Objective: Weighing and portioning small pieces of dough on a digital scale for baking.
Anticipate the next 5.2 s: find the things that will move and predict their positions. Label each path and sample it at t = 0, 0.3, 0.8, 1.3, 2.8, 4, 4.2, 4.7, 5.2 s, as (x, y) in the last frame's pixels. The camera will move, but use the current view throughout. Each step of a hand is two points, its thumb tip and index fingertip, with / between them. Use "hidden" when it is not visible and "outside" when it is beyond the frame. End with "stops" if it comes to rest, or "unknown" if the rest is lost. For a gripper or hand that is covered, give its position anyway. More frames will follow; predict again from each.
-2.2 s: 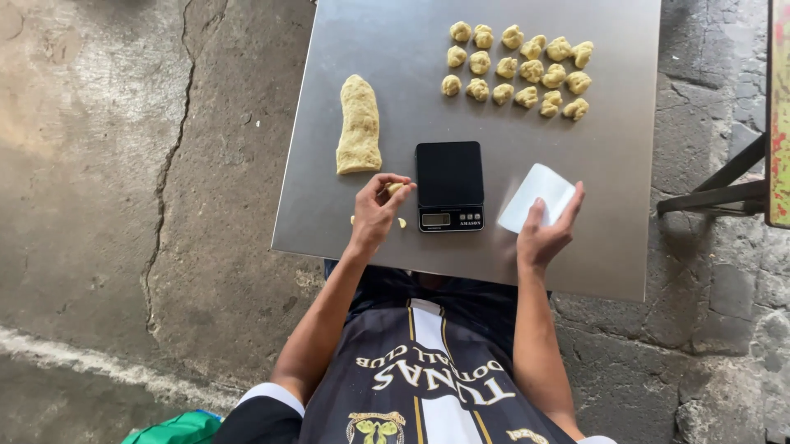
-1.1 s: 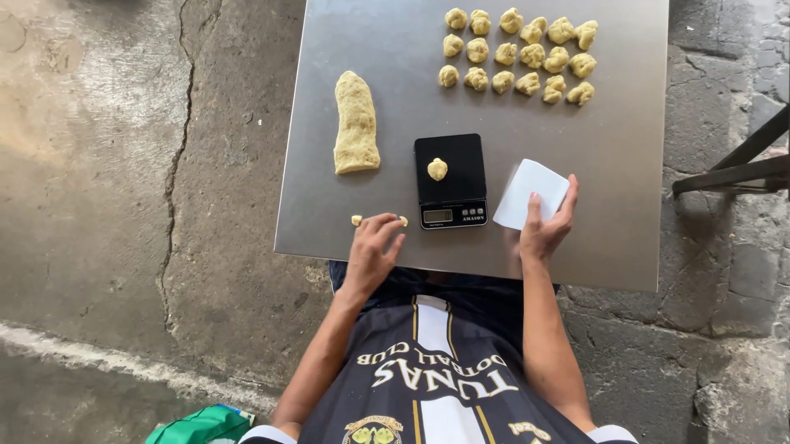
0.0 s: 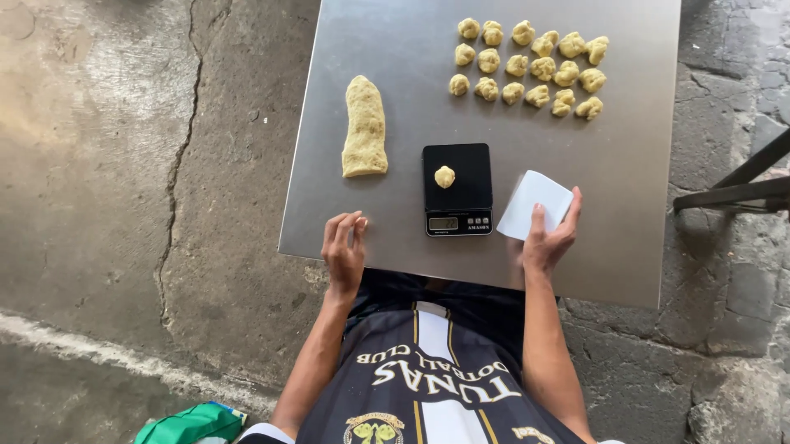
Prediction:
yellow dough ball: (444, 176) (444, 176) (444, 176) (444, 176) (424, 147) (439, 74) (438, 76) (439, 81) (433, 82)
small dough lump: (363, 222) (366, 223) (365, 206) (365, 189) hidden (381, 208) stops
left hand: (361, 219)/(360, 213) (366, 226)/(365, 223) (354, 165)/(362, 157) (367, 190)/(366, 178) (408, 132)/(430, 130) (444, 79)/(442, 63) (438, 80)/(441, 65) (433, 85)/(442, 71) (419, 112)/(428, 83)

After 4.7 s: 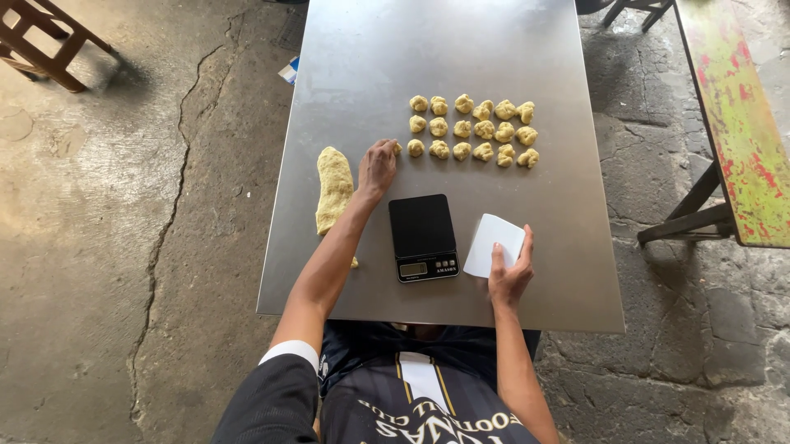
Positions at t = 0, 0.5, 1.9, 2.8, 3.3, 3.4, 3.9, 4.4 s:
small dough lump: (354, 263) (354, 263) (354, 263) hidden hidden hidden (383, 251) (384, 251)
left hand: (391, 151)/(397, 140) (377, 173)/(382, 149) (331, 234)/(319, 217) (347, 260)/(353, 255) (342, 267)/(346, 263) (346, 261)/(346, 256) (371, 243)/(365, 235) (375, 259)/(371, 244)

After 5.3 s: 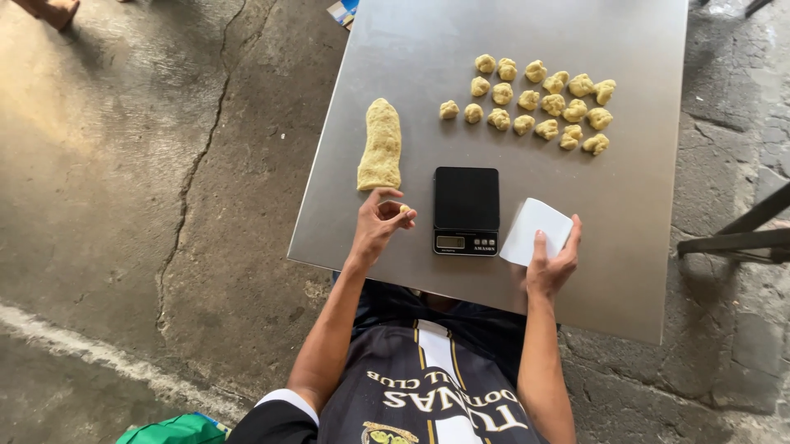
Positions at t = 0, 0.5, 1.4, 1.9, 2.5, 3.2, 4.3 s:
white plastic dough scraper: (536, 232) (537, 233) (536, 234) (536, 233) (537, 234) (544, 231) (366, 170)
small dough lump: (405, 210) (420, 202) (448, 188) (454, 192) (460, 196) stops
left hand: (415, 213)/(403, 197) (432, 203)/(430, 196) (465, 195)/(464, 174) (476, 195)/(475, 171) (464, 178)/(485, 167) (378, 190)/(359, 163) (356, 208)/(350, 189)
right hand: (543, 231)/(577, 216) (543, 232)/(577, 217) (543, 233)/(576, 217) (544, 232)/(579, 217) (543, 232)/(577, 218) (546, 231)/(581, 218) (385, 174)/(381, 171)

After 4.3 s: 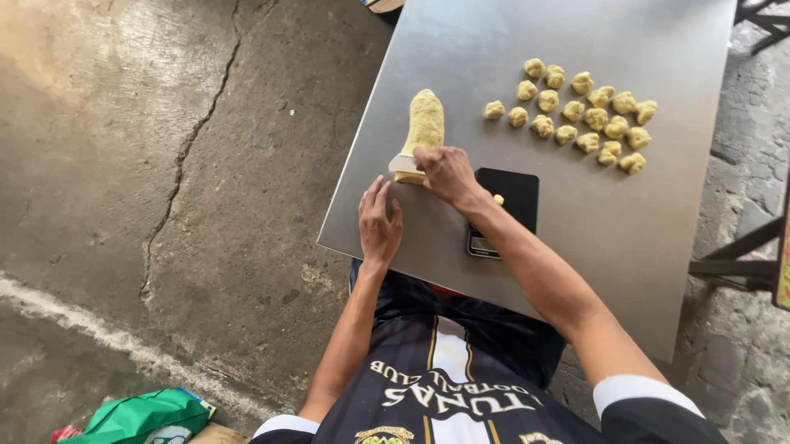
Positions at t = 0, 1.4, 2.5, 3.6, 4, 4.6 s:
white plastic dough scraper: (406, 164) (566, 251) (435, 202) (601, 240) stops
thin dough strip: (410, 178) (433, 199) hidden hidden (438, 232) (438, 232)
left hand: (394, 201)/(390, 181) (426, 206)/(430, 196) (428, 228)/(427, 222) (485, 206)/(486, 193) (516, 199)/(528, 190) (512, 203)/(531, 193)
right hand: (425, 170)/(422, 167) (564, 264)/(570, 261) (442, 222)/(443, 180) (609, 248)/(652, 244) stops

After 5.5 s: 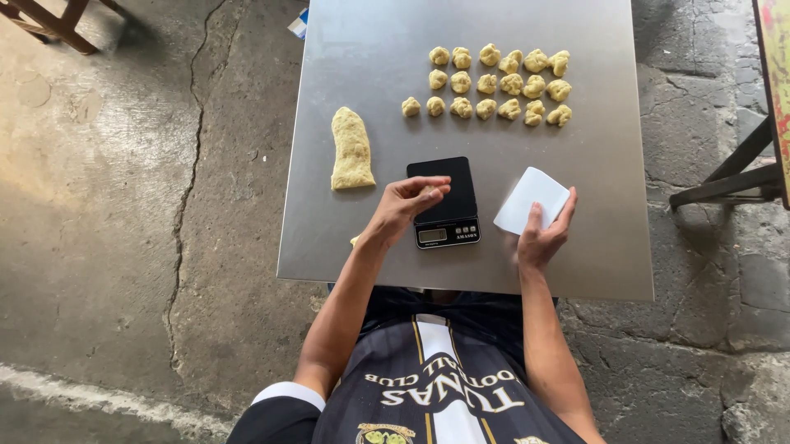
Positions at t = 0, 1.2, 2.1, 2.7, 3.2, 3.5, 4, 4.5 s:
thin dough strip: (354, 241) (354, 241) (354, 241) (354, 241) (354, 241) (372, 232) (369, 254) (375, 252)
left hand: (441, 191)/(442, 179) (433, 155)/(446, 183) (449, 170)/(452, 151) (445, 165)/(453, 152) (384, 236)/(368, 214) (376, 231)/(373, 230) (367, 268)/(370, 239) (390, 247)/(382, 231)

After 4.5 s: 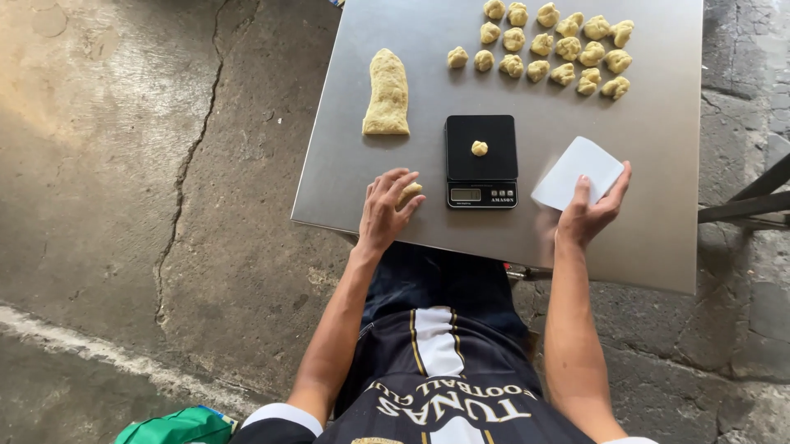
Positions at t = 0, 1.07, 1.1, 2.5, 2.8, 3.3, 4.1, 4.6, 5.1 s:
white plastic dough scraper: (578, 174) (475, 138) (503, 134) (592, 162) stops
thin dough strip: (411, 190) (403, 189) (404, 187) hidden (397, 202) (392, 200) hidden hidden hidden
left hand: (422, 195)/(417, 175) (384, 203)/(396, 191) (385, 204)/(396, 189) (396, 180)/(403, 160) (396, 176)/(398, 167) (403, 204)/(396, 190) (497, 153)/(494, 139) (416, 182)/(391, 144) (407, 189)/(390, 149)
right hand: (585, 178)/(628, 164) (475, 139)/(510, 104) (500, 136)/(544, 104) (602, 163)/(642, 146) (601, 164)/(641, 146) (602, 162)/(639, 147) stops

